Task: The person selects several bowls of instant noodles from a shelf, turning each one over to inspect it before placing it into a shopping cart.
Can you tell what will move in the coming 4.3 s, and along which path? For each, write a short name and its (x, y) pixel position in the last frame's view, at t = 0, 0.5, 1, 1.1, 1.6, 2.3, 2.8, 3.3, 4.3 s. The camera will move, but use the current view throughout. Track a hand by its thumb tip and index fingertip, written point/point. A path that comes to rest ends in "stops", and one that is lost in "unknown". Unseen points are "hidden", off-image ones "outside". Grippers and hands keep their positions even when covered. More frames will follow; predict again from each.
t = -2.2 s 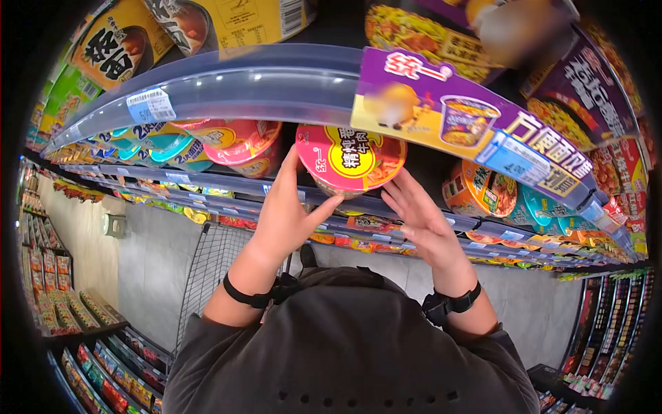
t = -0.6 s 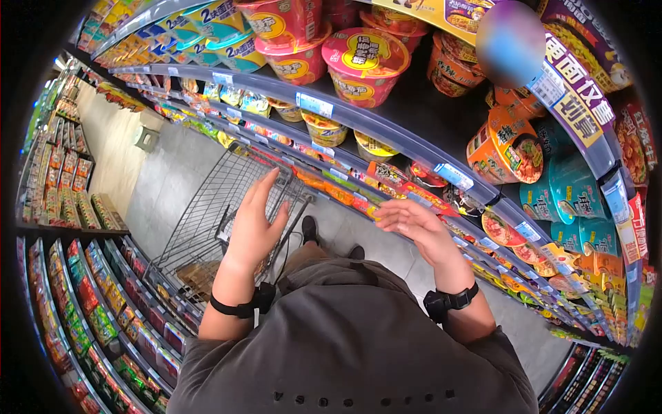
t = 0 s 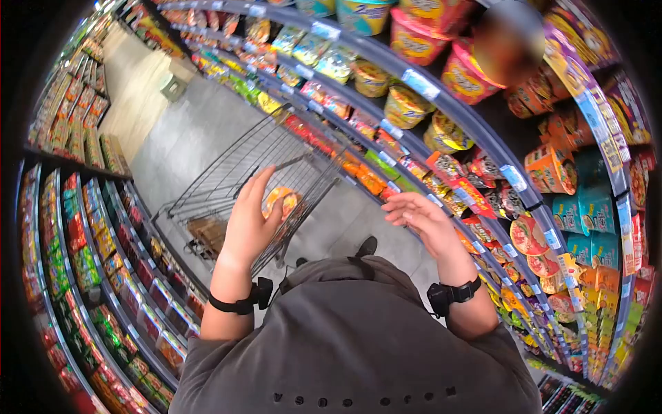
orange instant noodle bowl: hidden (279, 203) (279, 203) (279, 203) (279, 203) (279, 196) (267, 195) (216, 212) (243, 245)
left hand: (279, 201)/(271, 168) (184, 250)/(173, 230) (181, 263)/(171, 246) (184, 259)/(174, 243) (216, 226)/(213, 216) (274, 209)/(273, 206) (251, 203)/(252, 195) (194, 224)/(184, 203) (236, 276)/(204, 215)
right hand: (405, 213)/(391, 199) (277, 239)/(268, 231) (243, 236)/(239, 232) (244, 229)/(241, 227) (265, 181)/(263, 185) (278, 190)/(275, 195) (274, 192)/(277, 195) (236, 199)/(238, 207) (281, 226)/(266, 222)

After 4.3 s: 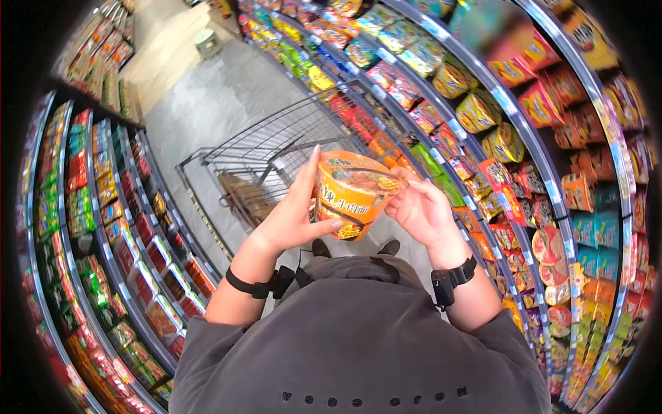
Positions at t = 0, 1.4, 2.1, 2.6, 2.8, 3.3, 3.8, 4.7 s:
orange instant noodle bowl: (354, 194) (565, 175) (569, 150) stops
left hand: (342, 226)/(317, 149) (543, 201)/(555, 158) (558, 167)/(564, 134) (552, 159)/(561, 136) (553, 161)/(559, 135) (552, 160)/(562, 139) (563, 213)/(575, 202) (468, 172)/(478, 142)
right hand: (414, 179)/(399, 172) (575, 240)/(576, 204) (577, 202)/(581, 174) (573, 196)/(575, 171) (572, 197)/(575, 172) (570, 245)/(570, 221) (558, 306)/(558, 292) (543, 238)/(534, 222)

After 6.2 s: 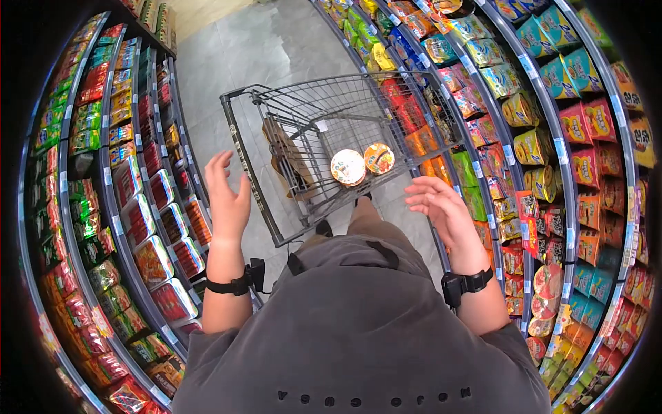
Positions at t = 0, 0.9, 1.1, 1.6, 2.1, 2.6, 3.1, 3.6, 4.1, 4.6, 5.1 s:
orange instant noodle bowl: (348, 167) (348, 167) (344, 179) (345, 176) (341, 160) (351, 176) (388, 187) (494, 235) (531, 267) (588, 277) (604, 261)
left hand: (241, 175)/(228, 151) (334, 157)/(327, 150) (340, 173)/(334, 172) (344, 170)/(336, 170) (333, 144)/(327, 139) (348, 225)/(326, 136) (396, 241)/(374, 138) (494, 263)/(522, 217) (530, 287)/(543, 260) (576, 296)/(593, 277) (597, 272)/(610, 252)
right hand: (429, 194)/(415, 181) (375, 149)/(369, 153) (365, 159)/(360, 163) (361, 166)/(354, 168) (367, 159)/(361, 161) (419, 187)/(407, 183) (470, 261)/(459, 207) (512, 293)/(514, 259) (533, 313)/(541, 291) (571, 330)/(587, 309) (591, 306)/(601, 285)

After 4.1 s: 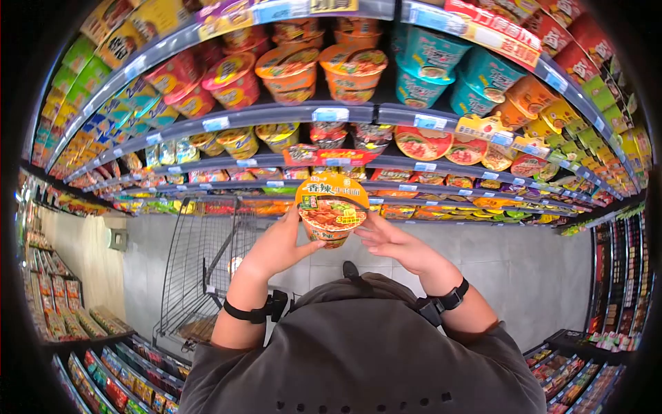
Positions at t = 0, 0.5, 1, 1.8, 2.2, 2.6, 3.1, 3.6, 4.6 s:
orange instant noodle bowl: (331, 208) (373, 101) (358, 51) (355, 53) (354, 43) stops
left hand: (323, 245)/(306, 202) (369, 159)/(342, 109) (353, 87)/(325, 49) (350, 69)/(324, 38) (335, 85)/(319, 48) (326, 224)/(331, 201) (286, 251)/(282, 227) (195, 341)/(185, 327) (193, 361)/(186, 350)
right hand: (370, 250)/(362, 208) (433, 190)/(424, 118) (410, 113)/(401, 64) unknown

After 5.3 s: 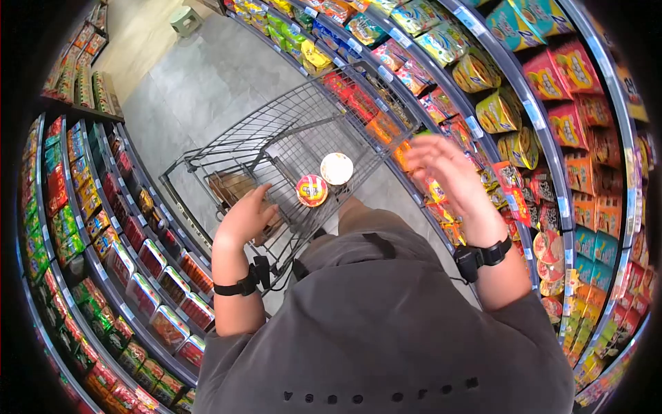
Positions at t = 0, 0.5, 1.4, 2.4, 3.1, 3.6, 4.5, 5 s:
orange instant noodle bowl: (336, 169) (336, 169) (336, 166) (333, 151) (396, 242) (496, 246) (590, 228) (610, 193)
left hand: (275, 208)/(268, 185) (279, 191)/(271, 178) (327, 170)/(327, 171) (302, 155)/(301, 129) (383, 277)/(375, 198) (481, 280)/(493, 192) (575, 254)/(597, 200) (601, 211)/(611, 176)
right hand: (423, 160)/(408, 150) (367, 118)/(363, 108) (335, 157)/(336, 163) (367, 146)/(357, 153) (449, 263)/(431, 252) (513, 292)/(517, 251) (575, 284)/(589, 252) (598, 252)/(611, 224)

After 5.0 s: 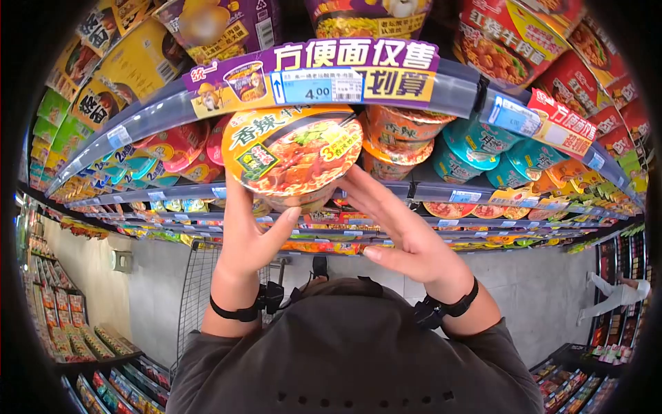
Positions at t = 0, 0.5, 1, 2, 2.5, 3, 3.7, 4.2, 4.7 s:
orange instant noodle bowl: (292, 153) (306, 134) (305, 131) (301, 115) stops
left hand: (294, 209)/(254, 151) (298, 158)/(277, 115) (300, 146)/(283, 105) unknown
right hand: (365, 252)/(355, 169) (357, 190)/(358, 124) (355, 189)/(356, 127) (402, 288)/(388, 273) (321, 320)/(306, 309) (229, 381)/(222, 375) (205, 394)/(203, 392) (194, 353)/(197, 355) (239, 330)/(244, 332)

